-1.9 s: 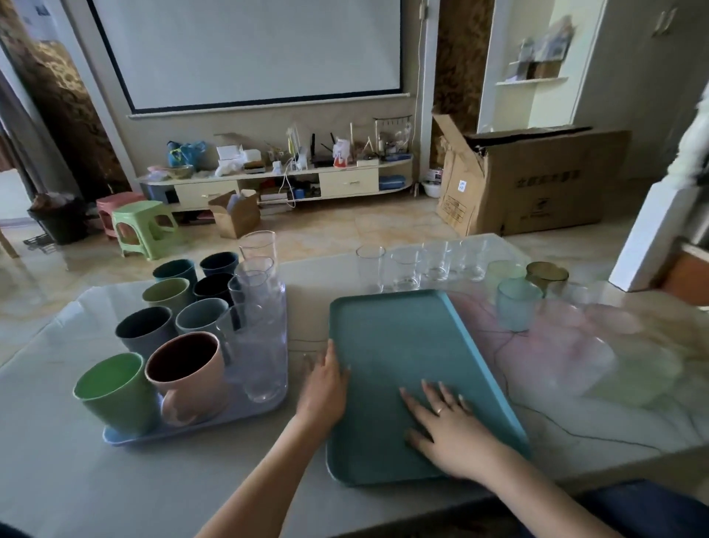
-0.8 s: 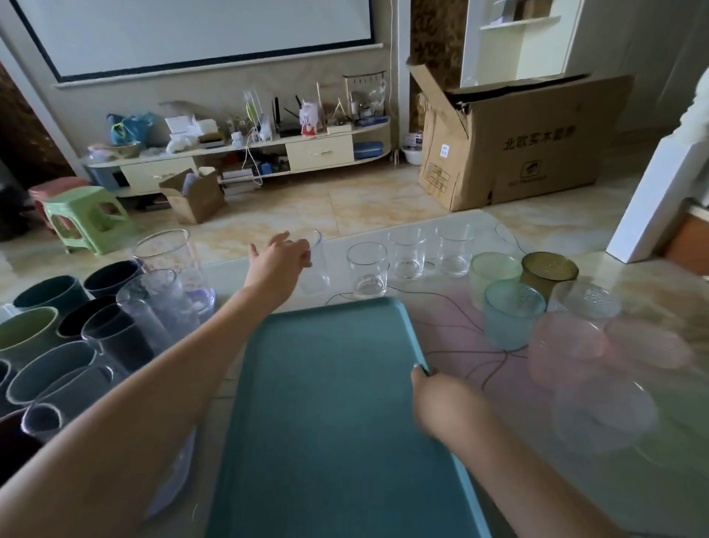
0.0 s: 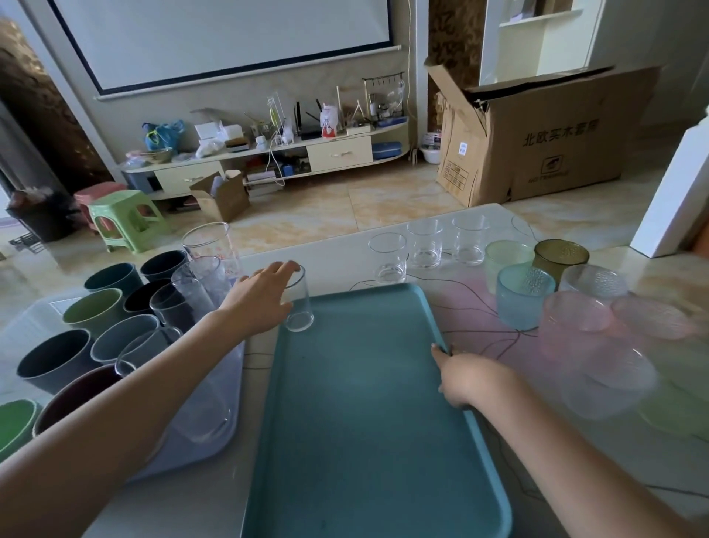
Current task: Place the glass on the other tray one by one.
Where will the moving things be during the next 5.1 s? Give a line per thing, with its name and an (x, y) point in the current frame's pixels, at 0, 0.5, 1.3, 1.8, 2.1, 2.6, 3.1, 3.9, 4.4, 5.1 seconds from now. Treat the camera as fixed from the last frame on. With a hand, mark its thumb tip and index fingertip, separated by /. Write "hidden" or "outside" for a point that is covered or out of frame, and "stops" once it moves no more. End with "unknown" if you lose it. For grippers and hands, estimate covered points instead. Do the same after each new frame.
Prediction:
clear glass: (389, 257) (393, 260) (321, 312) (301, 344) stops
clear glass: (425, 243) (425, 243) (425, 243) (425, 243) (425, 243) (431, 245) (414, 242) (318, 366) (288, 415) (289, 412)
left hand: (289, 303)/(296, 270) (377, 259)/(400, 237) (311, 321)/(328, 305) (293, 347)/(304, 317) (375, 259)/(379, 246) (426, 246)/(429, 229) (410, 242)/(414, 247) (307, 377)/(313, 375) (262, 431)/(268, 425) (363, 300)/(378, 297)
right hand: (451, 390)/(436, 337) (453, 379)/(438, 334) (444, 393)/(436, 338) (448, 389)/(438, 340) (447, 388)/(434, 343) (445, 384)/(432, 337) (443, 387)/(433, 339) (448, 391)/(446, 351) (447, 391)/(443, 348) (447, 394)/(440, 349)

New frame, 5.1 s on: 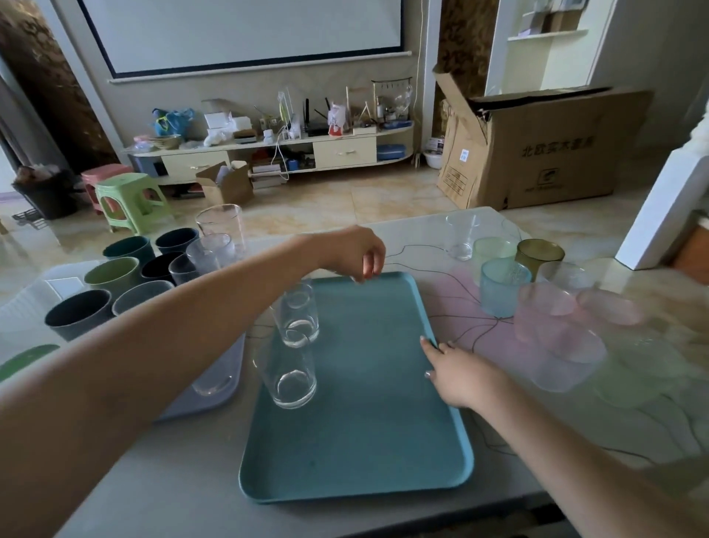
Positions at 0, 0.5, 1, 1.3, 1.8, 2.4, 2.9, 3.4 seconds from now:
clear glass: (461, 236) (465, 235) (454, 246) (439, 237) (353, 330) (272, 436) stops
left hand: (360, 278)/(374, 276) (462, 248)/(465, 219) (468, 241)/(456, 243) (450, 234)/(441, 238) (372, 336)/(358, 336) (272, 468)/(254, 454) (217, 385)/(222, 377) (262, 366)/(280, 351)
right hand: (429, 366)/(426, 329) (431, 377)/(422, 329) (430, 375)/(421, 328) (433, 379)/(424, 331) (459, 438)/(450, 389) (463, 450)/(452, 391) (451, 404)/(456, 410) (482, 253)/(481, 246)

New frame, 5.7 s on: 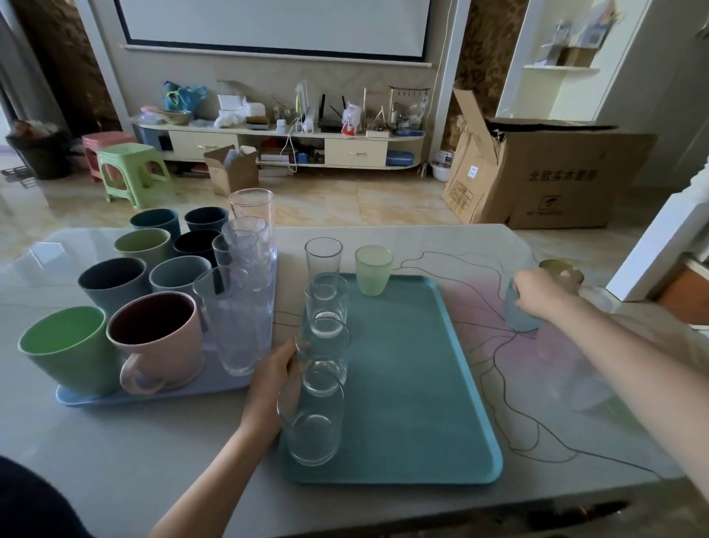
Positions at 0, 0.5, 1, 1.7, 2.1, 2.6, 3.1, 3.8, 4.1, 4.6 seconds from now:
blue textured glass: (520, 307) (377, 297) (381, 302) stops
pink textured glass: (557, 344) hidden hidden (550, 337) (406, 330) (384, 353) stops
frosted white textured glass: (583, 383) (583, 383) (583, 383) (583, 383) (579, 382) (574, 381) (570, 380) (389, 415) stops
left hand: (305, 353)/(314, 348) (299, 346)/(309, 343) (299, 351)/(308, 358) (301, 350)/(311, 356) (297, 352)/(304, 351) (299, 350)/(312, 363) (310, 356)/(315, 362) (304, 355)/(307, 370) (300, 356)/(300, 368) (303, 358)/(307, 366)
right hand: (528, 296)/(527, 303) (384, 298)/(380, 291) (427, 289)/(419, 275) (570, 319)/(551, 323) (415, 322)/(414, 320) (404, 344)/(389, 333) (577, 387)/(563, 364) (426, 430)/(366, 424) (399, 445)/(350, 421) (608, 378)/(623, 339)

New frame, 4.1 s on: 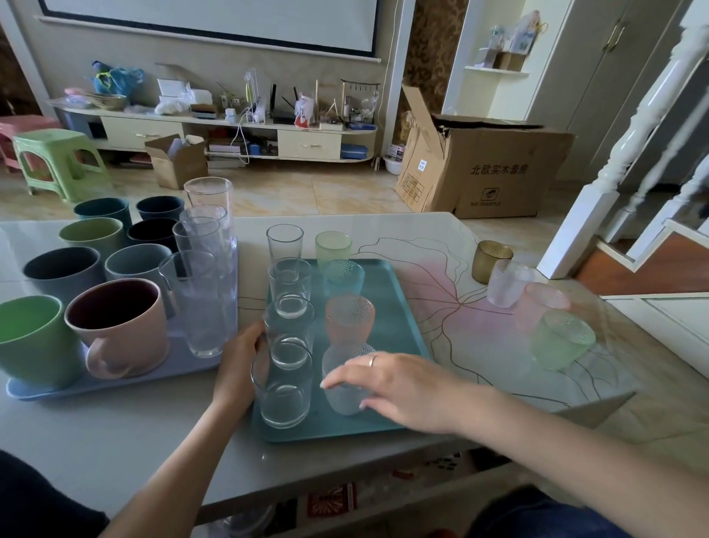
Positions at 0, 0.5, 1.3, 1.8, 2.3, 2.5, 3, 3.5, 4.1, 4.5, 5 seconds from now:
light green textured glass: (561, 339) (557, 342) (412, 258) (374, 254) (382, 252) stops
pink textured glass: (541, 305) (541, 305) (541, 305) (541, 305) (535, 311) (533, 314) (475, 300) (389, 282) stops
frosted white textured glass: (508, 284) (508, 284) (508, 284) (508, 284) (508, 284) (508, 284) (508, 284) (508, 284) (504, 290) (502, 290) (414, 309)
left hand: (268, 334)/(269, 344) (271, 336)/(276, 343) (270, 333)/(272, 347) (262, 331)/(272, 337) (266, 328)/(276, 339) (272, 337)/(275, 345) (265, 331)/(274, 342) (275, 334)/(277, 344) (270, 339)/(272, 347) (273, 337)/(265, 348) (283, 339)/(279, 347)
right hand: (364, 396)/(320, 379) (529, 331)/(540, 299) (432, 257)/(424, 261) (396, 257)/(381, 254) (497, 266)/(493, 251) (533, 284)/(541, 283) (493, 295)/(486, 295) (402, 278)/(396, 281) (494, 263)/(503, 255) (510, 291)/(509, 286) (425, 311)/(424, 312)

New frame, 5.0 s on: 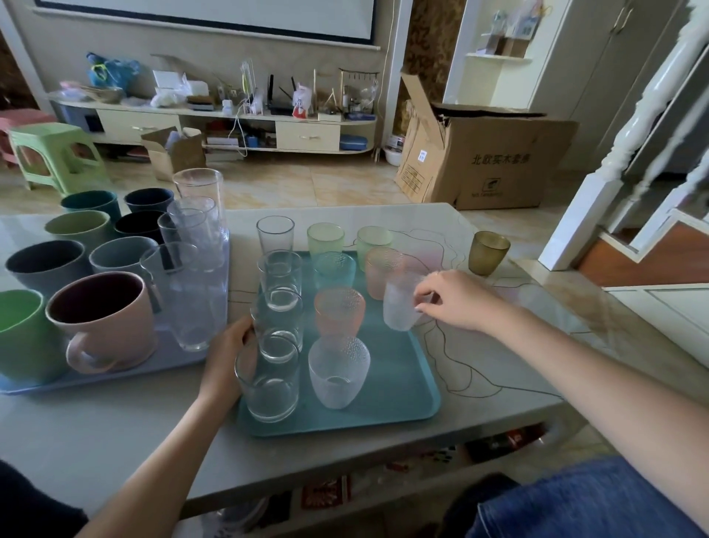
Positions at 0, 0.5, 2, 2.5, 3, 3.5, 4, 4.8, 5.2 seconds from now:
teal tray: (335, 335) (335, 335) (335, 335) (335, 335) (334, 336) (386, 311) (401, 303) stops
tall clear glass: (276, 238) (276, 238) (276, 238) (276, 238) (276, 238) (276, 238) (276, 238) (361, 218) (366, 220)
clear glass: (280, 281) (280, 281) (280, 281) (280, 281) (280, 281) (280, 281) (280, 281) (280, 281) (363, 251)
light green textured glass: (374, 241) (374, 241) (374, 241) (374, 241) (374, 241) (374, 241) (374, 241) (432, 230) (427, 231)
pink textured glass: (383, 271) (383, 271) (383, 271) (383, 271) (383, 271) (383, 271) (383, 271) (383, 271) (434, 251)
frosted white textured glass: (404, 302) (391, 307) (391, 307) (391, 307) (391, 307) (391, 307) (391, 307) (391, 307) (439, 276)
dark amber textured glass: (487, 253) (487, 253) (411, 342) (453, 330) stops
left hand: (272, 332)/(268, 341) (260, 333)/(257, 343) (253, 326)/(263, 339) (254, 324)/(258, 329) (257, 307)/(267, 322) (317, 296)/(309, 282) (317, 235)/(322, 234) (341, 215)/(358, 222) (347, 217)/(362, 227)
right hand: (416, 303)/(416, 304) (452, 271)/(422, 252) (426, 358)/(427, 351) (441, 312)/(442, 324) (427, 361)/(432, 372) (459, 346)/(467, 357) (512, 256)/(489, 265) (472, 220)/(444, 223) (468, 220)/(439, 225)

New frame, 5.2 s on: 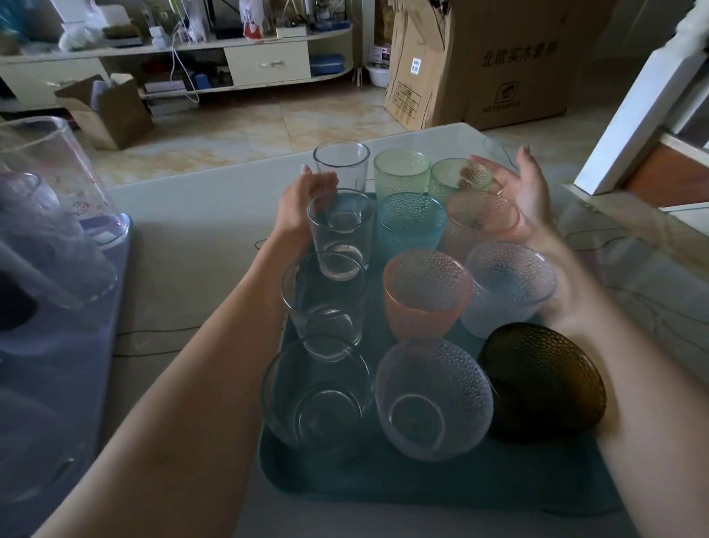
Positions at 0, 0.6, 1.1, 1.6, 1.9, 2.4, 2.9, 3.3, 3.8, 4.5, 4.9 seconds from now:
clear glass: (326, 304) (326, 304) (326, 304) (326, 304) (326, 304) (326, 304) (326, 304) (326, 304) (326, 304) (351, 297) (351, 296)
clear glass: (320, 399) (320, 399) (320, 399) (320, 399) (320, 399) (337, 364) (337, 356) (346, 358) stops
frosted white textured glass: (432, 399) (432, 399) (432, 399) (432, 399) (432, 399) (433, 386) (434, 396) (436, 364) stops
light green textured glass: (460, 180) (458, 179) (464, 184) (478, 183) stops
frosted white textured glass: (506, 286) (514, 287) (514, 287) (514, 287) (514, 287) (514, 287) (514, 287) (514, 287) (514, 287) (517, 271) (507, 268)
dark amber textured glass: (541, 383) (541, 383) (541, 383) (541, 383) (541, 383) (533, 374) (538, 382) (521, 345) stops
left hand: (310, 170)/(340, 184) (340, 121)/(380, 169) (335, 139)/(370, 183) (222, 210)/(271, 199) (317, 494)/(228, 322) (369, 415)/(295, 272) (371, 416)/(296, 274) (347, 454)/(274, 331) (357, 439)/(288, 345) (337, 265)/(316, 204) (325, 274)/(311, 202)
right hand: (520, 145)/(467, 161) (471, 126)/(418, 165) (477, 133)/(429, 171) (651, 222)/(564, 213) (696, 485)/outside (393, 424)/(617, 389) (434, 446)/(621, 383) (581, 477)/(589, 426) (600, 448)/(593, 388) (554, 209)/(540, 204) (526, 239)/(524, 209)

